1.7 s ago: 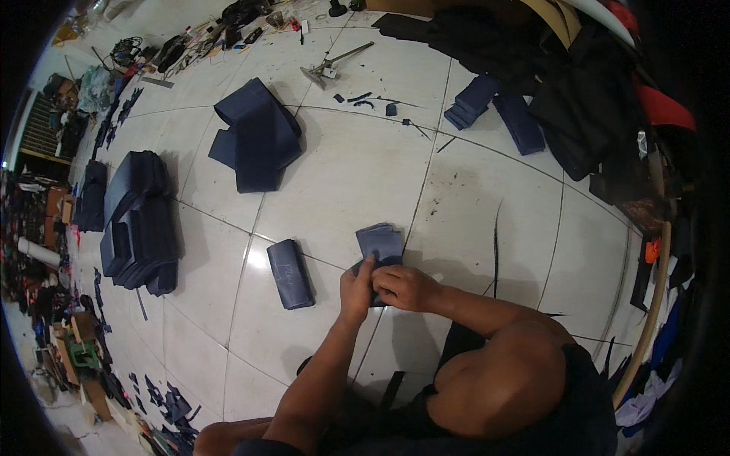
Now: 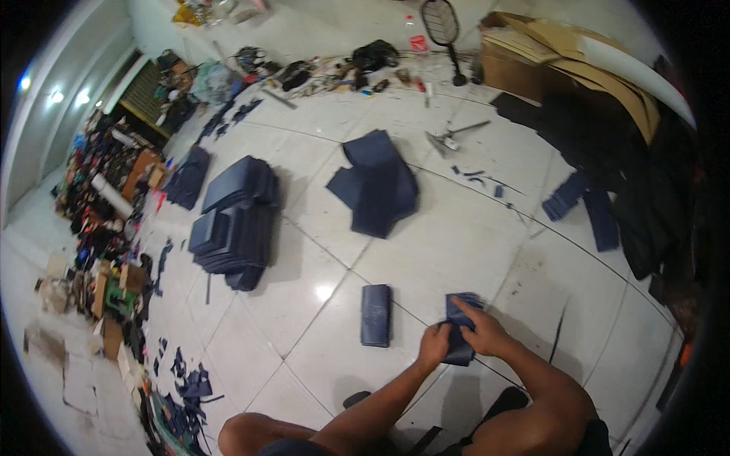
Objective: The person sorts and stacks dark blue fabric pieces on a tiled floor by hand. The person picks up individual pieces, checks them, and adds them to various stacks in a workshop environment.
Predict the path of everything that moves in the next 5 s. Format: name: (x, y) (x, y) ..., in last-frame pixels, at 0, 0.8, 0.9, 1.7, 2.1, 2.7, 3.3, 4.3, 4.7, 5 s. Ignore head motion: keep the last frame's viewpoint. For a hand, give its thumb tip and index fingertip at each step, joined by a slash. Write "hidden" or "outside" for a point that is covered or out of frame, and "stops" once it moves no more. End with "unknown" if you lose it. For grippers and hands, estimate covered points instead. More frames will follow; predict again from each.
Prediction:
right hand: (462, 324)/(456, 303) (461, 351)/(458, 338) (463, 348)/(461, 334) (457, 332)/(460, 324) (469, 327)/(472, 310) (455, 347)/(452, 336) (472, 325)/(477, 315) (470, 326)/(473, 317) (458, 332)/(462, 324) (451, 345)/(452, 330)

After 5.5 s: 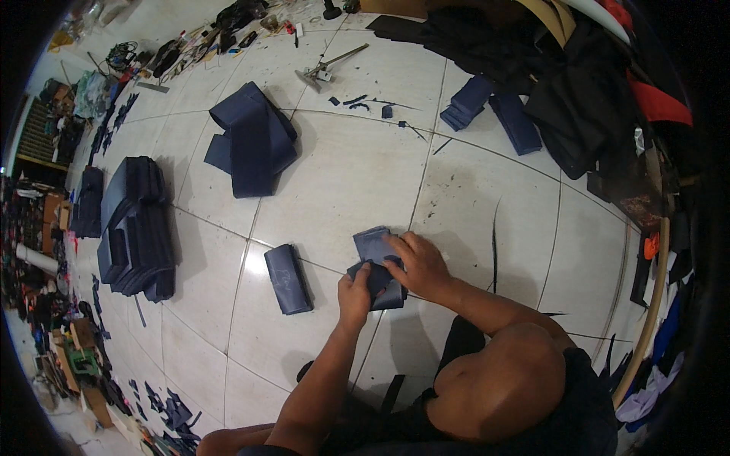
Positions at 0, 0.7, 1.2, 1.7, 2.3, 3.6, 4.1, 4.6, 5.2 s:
right hand: (390, 265)/(391, 248) (381, 295)/(378, 287) (390, 266)/(392, 257) (378, 282)/(374, 271) (393, 264)/(395, 253) (389, 268)/(391, 258) (378, 285)/(373, 274) (391, 267)/(393, 257) (379, 287)/(375, 276)

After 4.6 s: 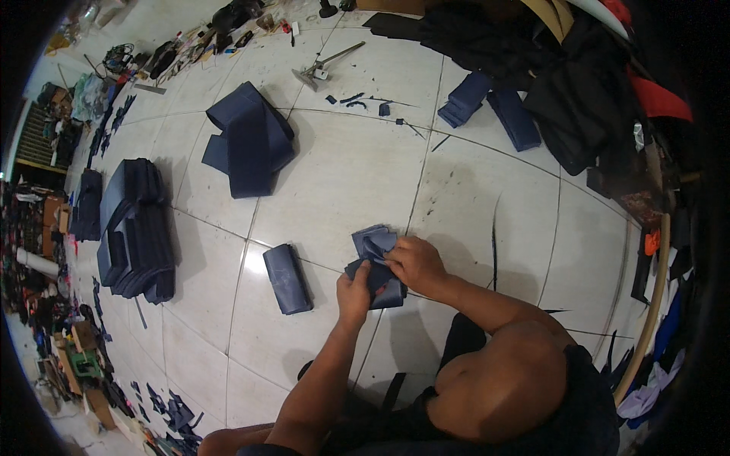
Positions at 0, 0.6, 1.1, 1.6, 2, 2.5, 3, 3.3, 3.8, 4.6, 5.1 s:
right hand: (389, 266)/(391, 255) (378, 286)/(373, 275) (389, 266)/(391, 257) (379, 263)/(386, 246) (390, 267)/(372, 237) (395, 275)/(380, 254) (384, 274)/(371, 259) (381, 296)/(371, 280) (390, 265)/(389, 250) (376, 291)/(370, 281) (387, 266)/(392, 257)

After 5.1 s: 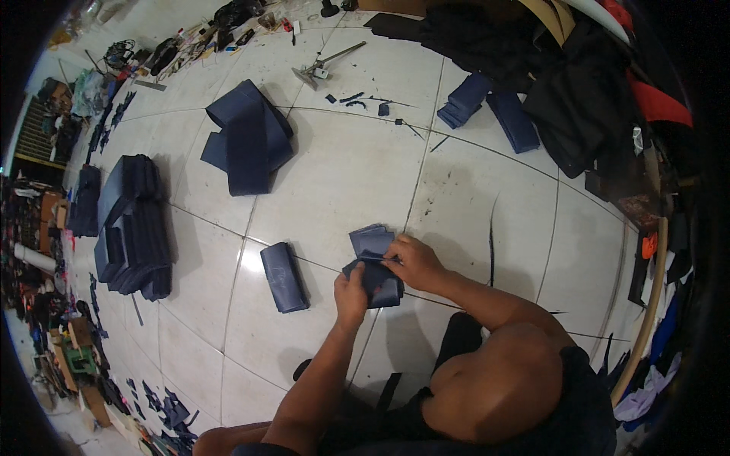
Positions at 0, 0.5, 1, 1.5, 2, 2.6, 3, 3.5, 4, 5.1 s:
right hand: (385, 266)/(390, 257) (383, 279)/(372, 270) (388, 261)/(386, 243) (374, 272)/(381, 263) (377, 285)/(380, 272) (376, 275)/(376, 265) (381, 276)/(379, 261) (379, 270)/(383, 262) (381, 290)/(387, 282) (376, 284)/(378, 278)

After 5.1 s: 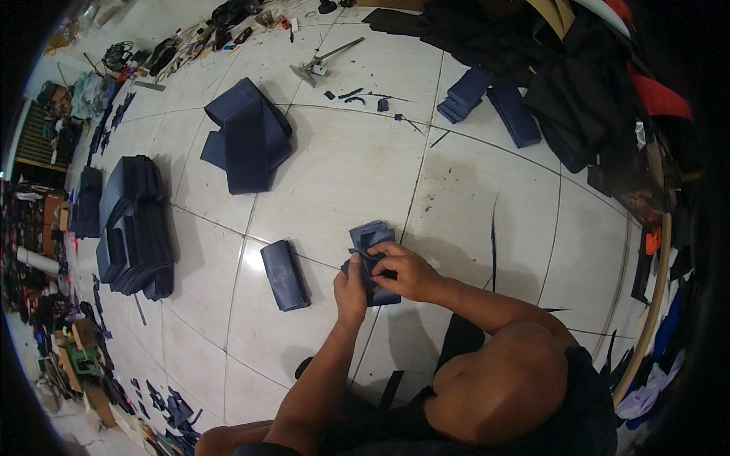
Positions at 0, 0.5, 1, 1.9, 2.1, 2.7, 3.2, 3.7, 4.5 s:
right hand: (377, 282)/(379, 276) (380, 264)/(383, 248) (377, 263)/(375, 238) (386, 261)/(389, 249) (381, 265)/(385, 258) (385, 259)/(386, 242) (375, 271)/(378, 264) (380, 302)/(373, 293) (376, 265)/(382, 255)

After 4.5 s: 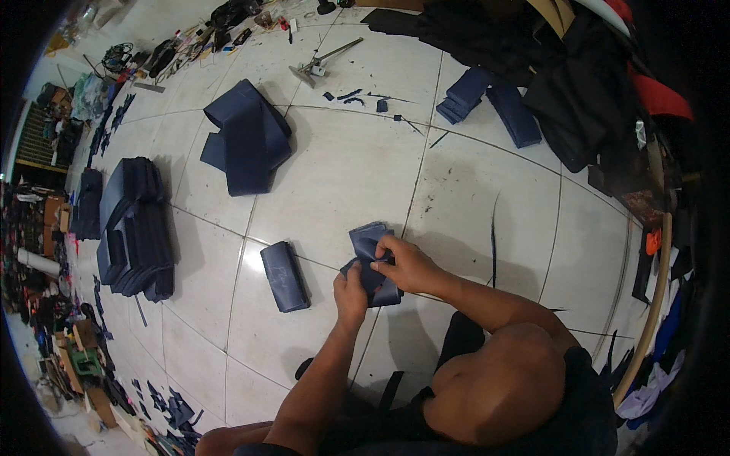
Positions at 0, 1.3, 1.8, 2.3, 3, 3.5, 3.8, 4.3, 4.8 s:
right hand: (376, 266)/(382, 256) (372, 270)/(372, 265) (391, 256)/(387, 244) (372, 273)/(368, 265) (392, 251)/(390, 233) (379, 268)/(385, 261) (374, 277)/(373, 265) (387, 259)/(391, 252) (379, 277)/(375, 274)

